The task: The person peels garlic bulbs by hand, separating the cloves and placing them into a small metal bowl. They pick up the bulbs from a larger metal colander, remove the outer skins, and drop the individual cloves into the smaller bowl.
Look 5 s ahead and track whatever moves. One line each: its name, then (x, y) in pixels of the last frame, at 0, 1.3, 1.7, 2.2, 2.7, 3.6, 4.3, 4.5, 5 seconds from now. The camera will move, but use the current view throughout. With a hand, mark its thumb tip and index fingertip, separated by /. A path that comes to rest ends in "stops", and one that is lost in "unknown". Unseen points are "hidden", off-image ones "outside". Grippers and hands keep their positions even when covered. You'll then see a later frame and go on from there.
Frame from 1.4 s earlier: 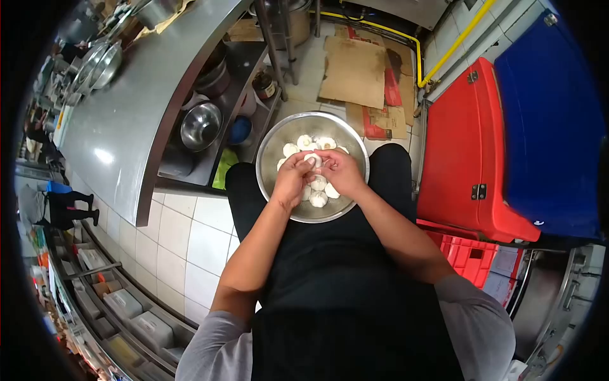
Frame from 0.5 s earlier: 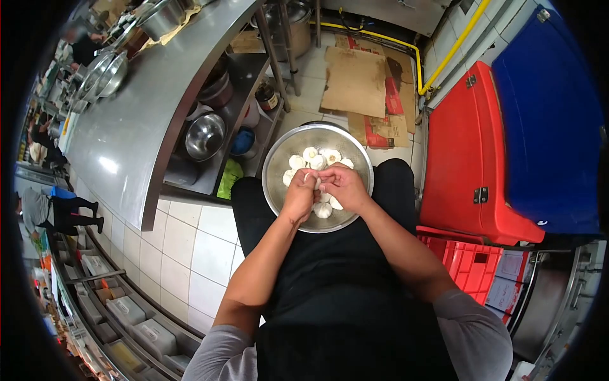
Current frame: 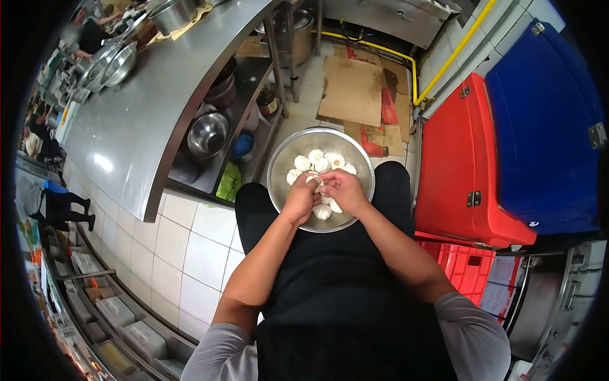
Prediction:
white garlic bulb: (314, 182) (315, 176) (321, 169) (321, 169) (316, 182) (324, 179) (323, 179) (321, 176) (324, 181)
left hand: (318, 176)/(319, 176) (321, 172)/(321, 172) (320, 166)/(323, 164) (315, 167)/(322, 162) (314, 177)/(316, 175) (321, 172)/(332, 172) (324, 169)/(329, 174) (322, 168)/(325, 174) (327, 170)/(332, 174)
right hand: (321, 188)/(319, 178) (325, 182)/(318, 172) (327, 169)/(325, 164) (335, 166)/(332, 154) (327, 196)/(327, 194) (334, 177)/(332, 172) (328, 182)/(328, 172) (327, 183)/(327, 173) (330, 175)/(330, 172)

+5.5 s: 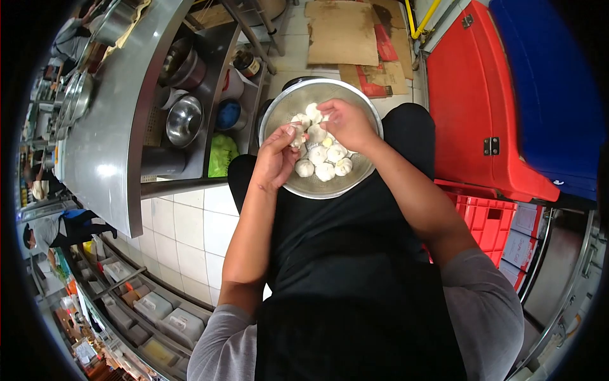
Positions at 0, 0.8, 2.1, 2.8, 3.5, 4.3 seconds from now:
white garlic bulb: (296, 136) (304, 135) (276, 128) (282, 134) (294, 142) (295, 142)
left hand: (291, 128)/(301, 122) (310, 127)/(313, 127) (266, 123)/(276, 116) (280, 132)/(281, 120) (314, 137)/(311, 130) (292, 127)/(302, 126)
right hand: (325, 122)/(322, 105) (310, 146)/(307, 135) (316, 141)/(317, 137) (334, 157)/(330, 152) (317, 123)/(316, 123) (319, 127)/(318, 120)

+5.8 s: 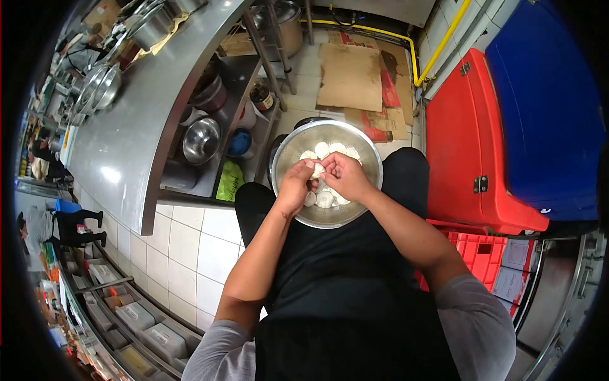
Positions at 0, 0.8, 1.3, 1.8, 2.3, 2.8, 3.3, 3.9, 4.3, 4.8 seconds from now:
small metal bowl: (107, 88) (107, 88) (105, 89) (235, 123) (325, 179) (329, 176) stops
white garlic bulb: (317, 170) (332, 176) (327, 164) (355, 143) (361, 142) (330, 168) (336, 168) (291, 163) (289, 178) (316, 171)
left hand: (312, 162)/(322, 163) (210, 145)/(210, 133) (115, 104)/(105, 103) (205, 180)/(207, 162) (298, 211)/(302, 194) (328, 162)/(331, 168) (331, 162)/(334, 170) (280, 156)/(292, 156) (302, 175)/(289, 174) (312, 168)/(314, 161)
right hand: (321, 175)/(322, 169) (329, 165)/(324, 171) (327, 156)/(321, 158) (358, 126)/(347, 138) (357, 142)/(355, 134) (325, 179)/(325, 165) (339, 167)/(334, 160) (349, 154)/(343, 155) (332, 171)/(332, 170) (325, 171)/(324, 166)

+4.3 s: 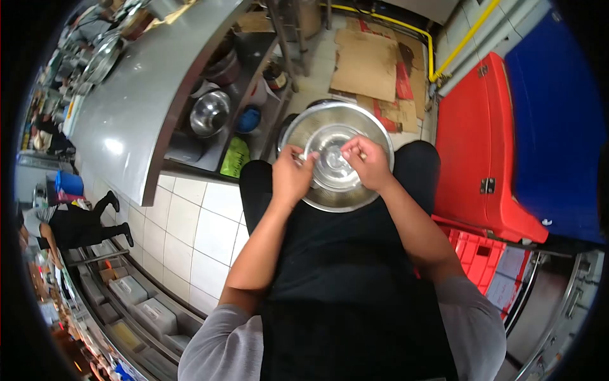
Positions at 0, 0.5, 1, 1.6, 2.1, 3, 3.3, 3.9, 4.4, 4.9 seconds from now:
white garlic bulb: (300, 157) (328, 153) (335, 154) (337, 151) (335, 151) (338, 158) (340, 159) (346, 152) (337, 150) (340, 153)
left hand: (314, 155)/(300, 153) (326, 148)/(328, 142) (342, 163)/(338, 146) (344, 160)/(339, 144) (345, 159)/(338, 143) (343, 166)/(339, 152) (342, 166)/(340, 152) (347, 155)/(342, 145) (341, 150)/(341, 141) (344, 160)/(337, 152)
right hand: (345, 153)/(346, 152) (338, 154)/(337, 148) (341, 159)/(340, 152) (348, 150)/(344, 143) (345, 150)/(345, 143) (339, 160)/(338, 151) (343, 159)/(341, 152) (352, 140)/(349, 142) (356, 137)/(352, 139) (342, 154)/(343, 153)

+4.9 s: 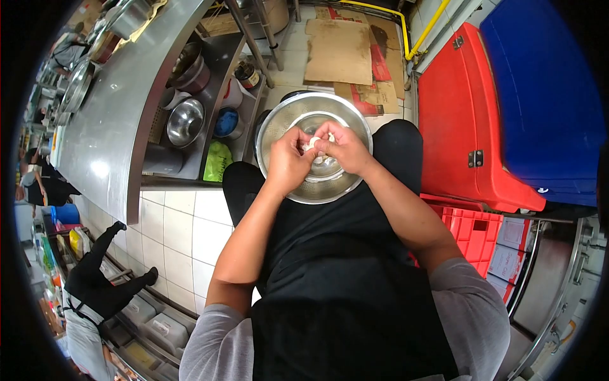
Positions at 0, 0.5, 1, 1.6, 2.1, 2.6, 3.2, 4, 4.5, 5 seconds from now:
small metal bowl: (318, 147) (318, 147) (318, 147) (318, 147) (318, 147) (318, 147) (308, 150) (265, 105) (248, 104) (291, 143)
white garlic bulb: (312, 144) (315, 142) (312, 147) (321, 134) (311, 133) hidden hidden hidden hidden hidden
left hand: (317, 150)/(310, 143) (321, 146)/(316, 140) (316, 138)/(315, 130) (326, 134)/(322, 138) (311, 133)/(310, 134) (316, 129)/(311, 141) (287, 150)/(276, 154) (238, 123)/(242, 124) (220, 122)/(220, 121) (264, 151)/(262, 152)
right hand: (314, 145)/(315, 143) (321, 134)/(322, 137) (332, 120)/(327, 127) (325, 126)/(322, 128) (312, 138)/(314, 133) (322, 138)/(321, 134) (332, 133)/(329, 115) (353, 127)/(349, 120) (331, 147)/(329, 143) (318, 140)/(311, 129)

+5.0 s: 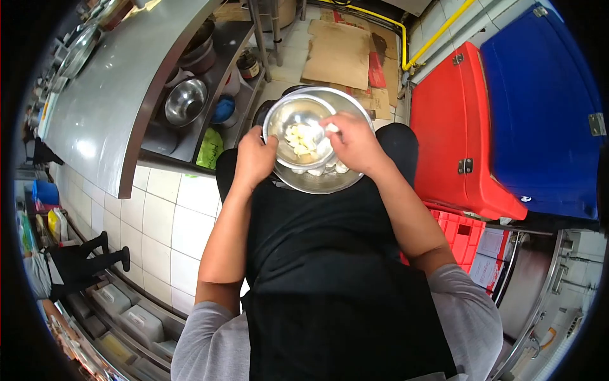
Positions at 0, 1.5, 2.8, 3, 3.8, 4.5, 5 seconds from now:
small metal bowl: (301, 131) (299, 134) (312, 121) stops
white garlic bulb: hidden (320, 176) (337, 135) (326, 143) (319, 143) (319, 146) (326, 151)
large metal colander: (319, 140) (318, 154) (319, 143) stops
left hand: (273, 136)/(268, 138) (272, 132)/(264, 124) (316, 175)/(311, 170) (319, 143)/(326, 146) (318, 147)/(324, 131) (326, 145)/(328, 141) (330, 149)/(338, 142)
right hand: (329, 131)/(324, 119) (332, 182)/(316, 170) (340, 143)/(340, 125) (327, 153)/(331, 134) (333, 149)/(333, 143) (331, 153)/(333, 150) (335, 150)/(338, 147)

